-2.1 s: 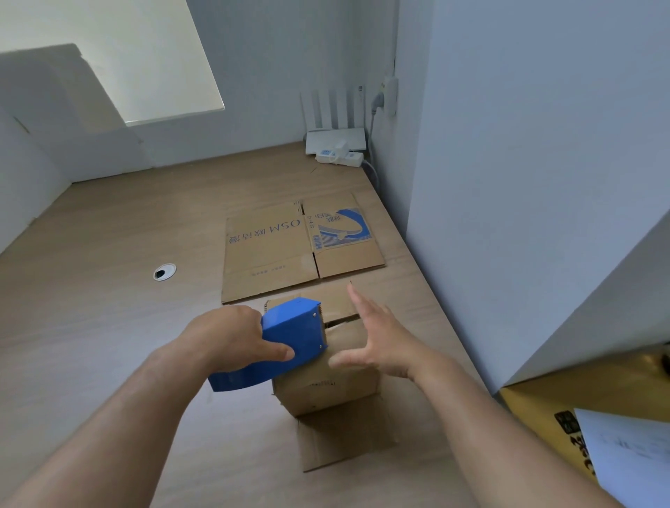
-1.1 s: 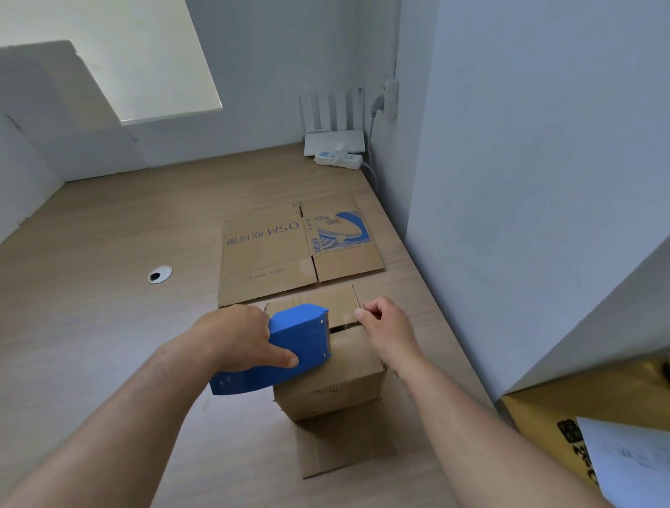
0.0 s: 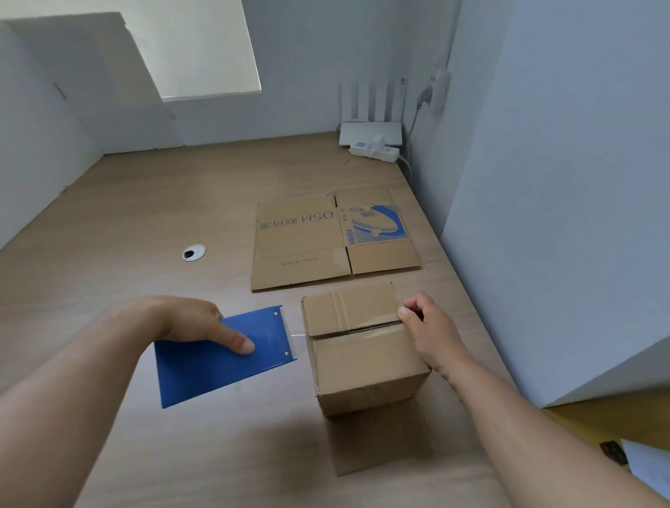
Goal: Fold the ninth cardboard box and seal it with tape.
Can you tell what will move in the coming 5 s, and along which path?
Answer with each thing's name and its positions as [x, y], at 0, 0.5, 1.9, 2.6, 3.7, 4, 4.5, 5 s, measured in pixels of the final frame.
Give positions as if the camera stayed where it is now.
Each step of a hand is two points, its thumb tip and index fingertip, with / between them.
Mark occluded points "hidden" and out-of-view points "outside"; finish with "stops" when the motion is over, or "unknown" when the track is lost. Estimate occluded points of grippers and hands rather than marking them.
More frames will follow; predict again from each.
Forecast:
small brown cardboard box: [366, 361] [366, 361] [351, 353] [360, 355] [369, 355] [357, 343] stops
blue tape dispenser: [223, 358] [241, 362] [219, 373] stops
left hand: [254, 355]/[224, 355] [268, 350]/[238, 350] [354, 380]/[306, 315] [295, 330]/[286, 326] [372, 387]/[329, 323] [366, 368]/[319, 313] [370, 365]/[316, 314] [367, 366]/[294, 304]
right hand: [401, 306]/[401, 312] [400, 307]/[399, 312] [341, 313]/[392, 294] [388, 302]/[388, 316] [381, 328]/[415, 289] [363, 368]/[400, 292] [368, 375]/[394, 296] [372, 320]/[398, 282]

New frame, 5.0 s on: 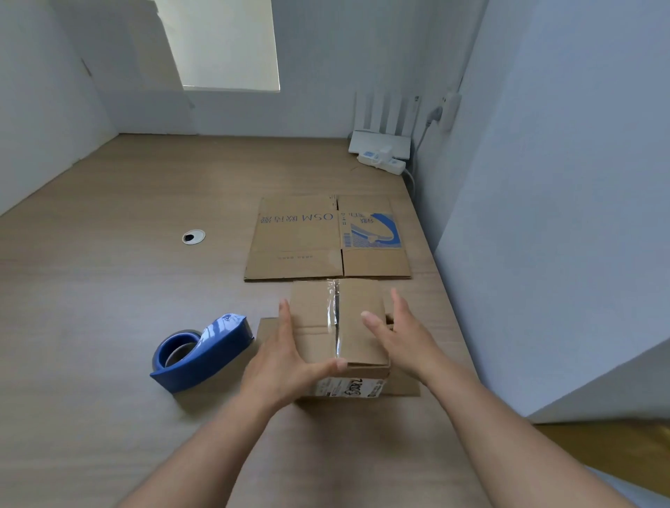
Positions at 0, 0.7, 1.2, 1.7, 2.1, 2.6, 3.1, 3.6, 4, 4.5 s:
small brown cardboard box: [339, 340] [342, 327] [342, 327] [337, 325] [343, 327] [339, 336] [336, 353] stops
blue tape dispenser: [201, 353] [201, 353] [201, 353] [201, 353] [201, 353] [178, 356] [215, 338] [240, 354] [263, 356] [214, 364]
left hand: [345, 361]/[283, 294] [346, 361]/[335, 305] [346, 359]/[341, 312] [349, 357]/[324, 313] [348, 355]/[304, 305] [249, 330]/[221, 305] [217, 345]/[200, 353] [224, 383]/[225, 364] [263, 388]/[256, 364] [216, 385]/[213, 369]
right hand: [355, 317]/[386, 285] [360, 296]/[369, 284] [327, 271]/[354, 276] [336, 291]/[365, 259] [339, 333]/[374, 285] [371, 295]/[392, 268] [292, 312]/[293, 301] [273, 326]/[270, 304] [324, 320]/[327, 333] [401, 342]/[396, 349]

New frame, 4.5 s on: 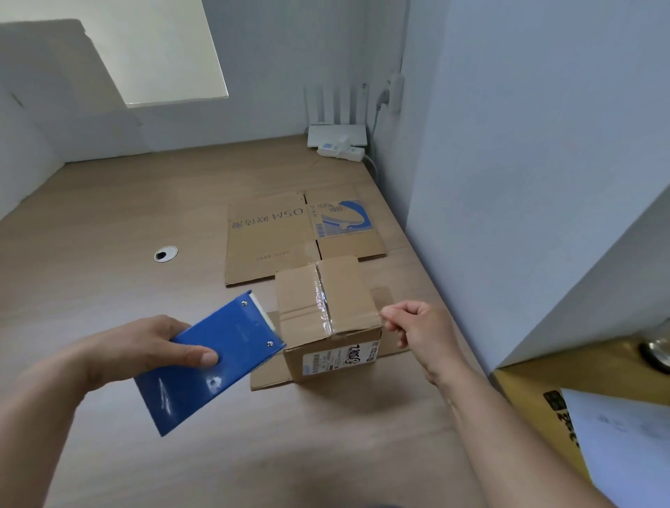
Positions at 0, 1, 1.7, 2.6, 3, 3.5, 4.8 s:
small brown cardboard box: [329, 319] [329, 319] [329, 304] [318, 318] [318, 312] [333, 301] [339, 303]
blue tape dispenser: [209, 364] [248, 371] [258, 398] [217, 365] [204, 366] stops
left hand: [214, 374]/[209, 368] [263, 361]/[247, 367] [282, 370]/[253, 392] [222, 373]/[203, 368] [251, 346]/[224, 318] [330, 316]/[282, 319] [294, 332]/[293, 324]
right hand: [384, 311]/[381, 318] [400, 307]/[423, 297] [361, 292]/[395, 284] [348, 304]/[391, 285] [345, 303]/[393, 289] [340, 308]/[387, 295] [370, 321]/[392, 322]

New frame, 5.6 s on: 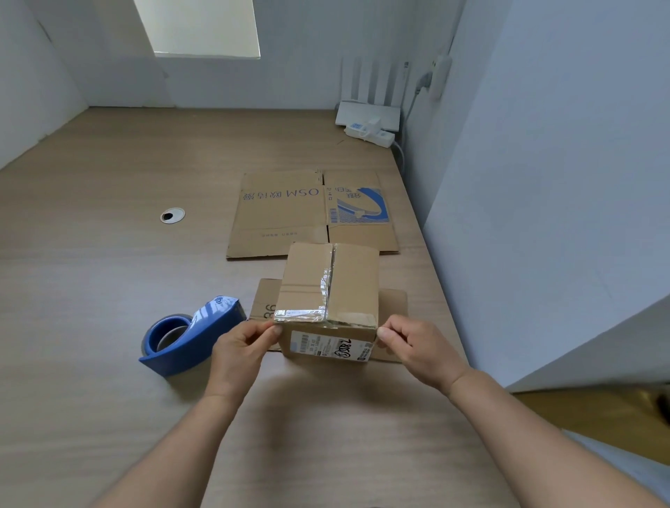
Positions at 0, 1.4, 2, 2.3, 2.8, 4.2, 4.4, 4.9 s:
small brown cardboard box: [329, 302] [354, 306] [364, 317] [367, 314] [339, 293] [332, 294] stops
blue tape dispenser: [193, 336] [193, 336] [193, 336] [193, 336] [193, 336] [227, 302] [250, 312] [275, 328]
left hand: [277, 327]/[281, 328] [371, 396]/[364, 393] [309, 297]/[295, 290] [322, 289]/[290, 264] [331, 314]/[300, 274] [227, 321]/[211, 307] [246, 343]/[235, 317] [277, 353]/[277, 339]
right hand: [373, 327]/[386, 345] [394, 303]/[419, 304] [419, 283]/[441, 270] [416, 301]/[432, 317] [361, 305]/[392, 271] [293, 282]/[296, 263] [283, 293]/[281, 265] [329, 282]/[326, 293]

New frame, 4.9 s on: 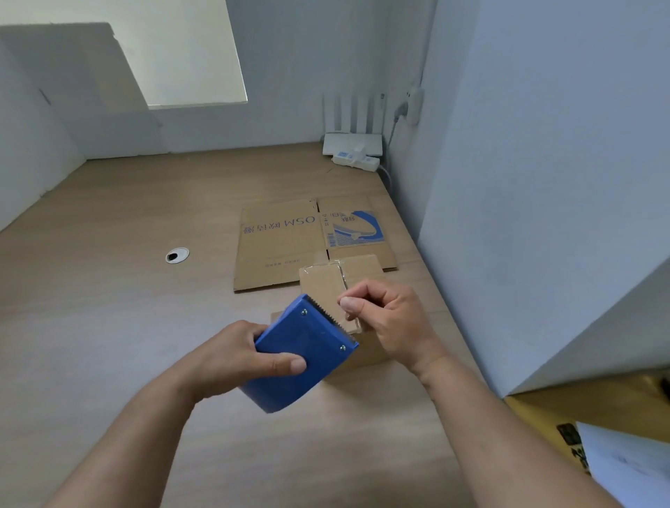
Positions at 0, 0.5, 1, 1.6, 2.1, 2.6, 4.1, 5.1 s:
blue tape dispenser: [295, 351] [236, 357] [255, 356] [269, 362] [269, 365] [261, 370] [202, 388] [202, 388]
left hand: [307, 370]/[299, 360] [253, 362]/[239, 366] [277, 353]/[258, 360] [293, 355]/[270, 362] [296, 353]/[272, 362] [278, 354]/[250, 359] [315, 316]/[300, 324] [304, 339]/[311, 337]
right hand: [342, 301]/[341, 311] [413, 306]/[412, 316] [404, 314]/[406, 323] [402, 298]/[398, 307] [339, 312]/[389, 280] [336, 317]/[390, 282] [382, 307]/[384, 306] [375, 327]/[386, 314]

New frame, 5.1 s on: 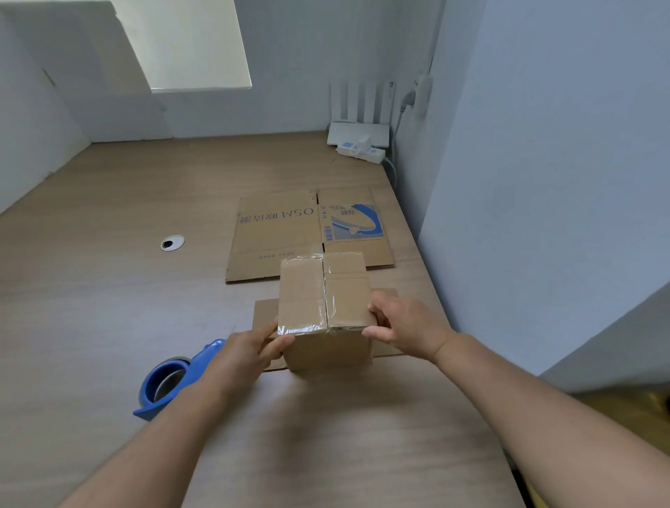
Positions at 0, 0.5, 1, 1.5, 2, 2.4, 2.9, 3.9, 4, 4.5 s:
small brown cardboard box: [326, 309] [327, 306] [325, 299] [324, 298] [323, 298] [324, 299] [341, 323] [330, 327] [330, 324] [313, 337]
left hand: [287, 337]/[293, 335] [275, 337]/[285, 327] [276, 328]/[276, 337] [290, 326]/[279, 334] [275, 329]/[283, 334] [271, 284]/[284, 287] [299, 281]/[304, 271] [274, 299]/[256, 267] [302, 291]/[291, 276] [298, 366]/[224, 300]
right hand: [360, 329]/[373, 315] [381, 326]/[373, 321] [367, 318]/[375, 320] [347, 315]/[379, 311] [369, 318]/[377, 325] [356, 268]/[366, 294] [365, 279]/[374, 291] [418, 258]/[412, 260] [397, 271]/[404, 261] [397, 290]/[401, 283]

